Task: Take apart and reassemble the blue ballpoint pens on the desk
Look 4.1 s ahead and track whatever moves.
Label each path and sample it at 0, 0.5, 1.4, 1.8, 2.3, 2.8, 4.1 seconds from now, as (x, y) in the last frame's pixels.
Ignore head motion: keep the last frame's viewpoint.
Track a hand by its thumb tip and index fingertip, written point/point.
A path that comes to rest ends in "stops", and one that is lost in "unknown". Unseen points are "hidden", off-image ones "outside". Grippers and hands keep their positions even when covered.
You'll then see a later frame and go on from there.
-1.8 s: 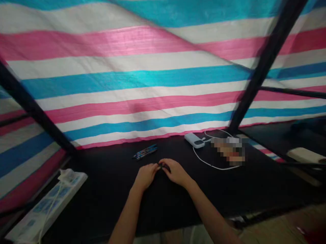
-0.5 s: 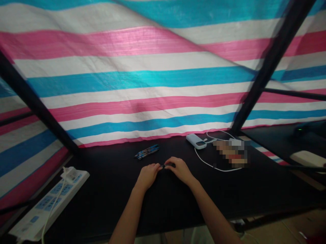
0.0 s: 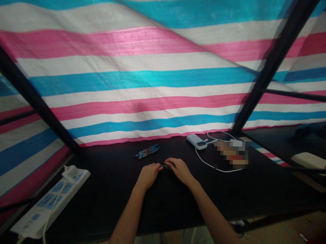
black ballpoint pen: (164, 166) (164, 166) (162, 167) (162, 162) (162, 164) (176, 162) (184, 165)
left hand: (161, 168)/(160, 170) (161, 168)/(160, 169) (160, 168)/(162, 167) (157, 162)/(158, 167) (154, 164)/(157, 162) (158, 163)/(157, 156) (152, 162)/(153, 161)
right hand: (167, 163)/(165, 164) (167, 167)/(165, 160) (165, 167)/(162, 167) (167, 163)/(165, 163) (167, 163)/(166, 166) (163, 163)/(169, 165) (171, 162)/(174, 166)

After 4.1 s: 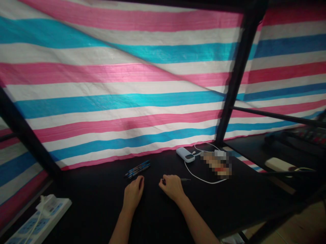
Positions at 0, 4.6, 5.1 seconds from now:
black ballpoint pen: (174, 180) (182, 172) (182, 172)
black ballpoint pen: (139, 171) (145, 179) (148, 180)

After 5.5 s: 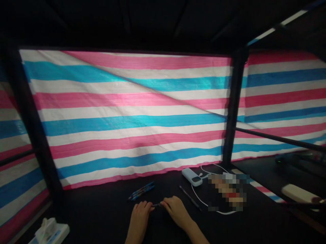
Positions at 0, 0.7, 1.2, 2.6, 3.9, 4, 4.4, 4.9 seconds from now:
left hand: (149, 205)/(152, 206) (153, 210)/(153, 215) stops
right hand: (162, 200)/(163, 206) (160, 208)/(159, 210) (161, 210)/(161, 215) (161, 205)/(159, 209) (160, 211)/(156, 204) (160, 205)/(156, 204) (161, 207)/(156, 205) (161, 209)/(157, 206)

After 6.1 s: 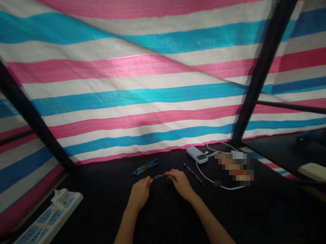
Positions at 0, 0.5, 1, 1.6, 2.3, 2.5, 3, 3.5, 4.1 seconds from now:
black ballpoint pen: (159, 177) (159, 180) (161, 184) (160, 182) (160, 181) (160, 182) (160, 181) (161, 181) (160, 178)
left hand: (151, 180)/(151, 185) (153, 182)/(154, 186) (157, 185)/(157, 190) (156, 183)/(156, 187) (156, 183)/(156, 187) (156, 183)/(156, 187) (157, 183)/(157, 186) (159, 184)/(157, 186) (154, 180)/(156, 180)
right hand: (170, 175)/(164, 175) (168, 179)/(162, 179) (165, 184)/(164, 183) (166, 181)/(163, 175) (166, 182)/(163, 175) (166, 180)/(163, 178) (164, 183)/(164, 178) (165, 182)/(166, 180) (167, 177)/(167, 178)

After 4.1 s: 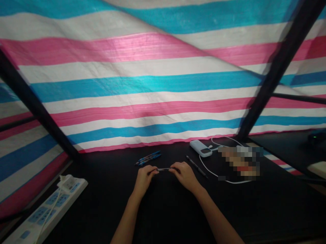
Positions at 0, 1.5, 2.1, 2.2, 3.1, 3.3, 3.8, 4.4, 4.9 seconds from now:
black ballpoint pen: (164, 169) (178, 170) (185, 170) (185, 169) (193, 168) stops
blue ballpoint pen: (150, 159) (150, 159) (150, 159) (150, 159) (158, 161) (162, 167) (163, 173) stops
left hand: (157, 171)/(159, 171) (153, 166)/(150, 158) (146, 167)/(146, 161) (146, 167)/(147, 160) (148, 167)/(150, 165) (154, 169)/(157, 168) (159, 172)/(157, 174) stops
right hand: (170, 169)/(170, 170) (164, 172)/(172, 174) (171, 170)/(176, 174) (169, 169)/(175, 166) (190, 160)/(187, 156) (174, 164)/(172, 160) (168, 172)/(168, 178) (168, 171)/(166, 174) (168, 173)/(166, 168)

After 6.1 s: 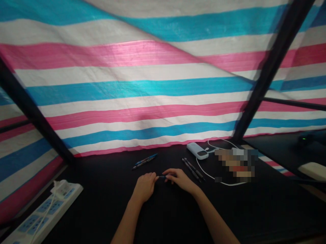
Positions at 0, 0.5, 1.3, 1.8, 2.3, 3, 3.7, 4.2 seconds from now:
left hand: (156, 177)/(156, 181) (154, 175)/(153, 179) (155, 175)/(154, 177) (158, 178)/(157, 180) (158, 178)/(157, 180) (157, 178)/(156, 180) (158, 179)/(157, 180) (153, 172)/(156, 173)
right hand: (166, 176)/(163, 174) (168, 175)/(165, 175) (171, 170)/(167, 170) (168, 175)/(166, 175) (169, 171)/(166, 169) (167, 173)/(166, 172) stops

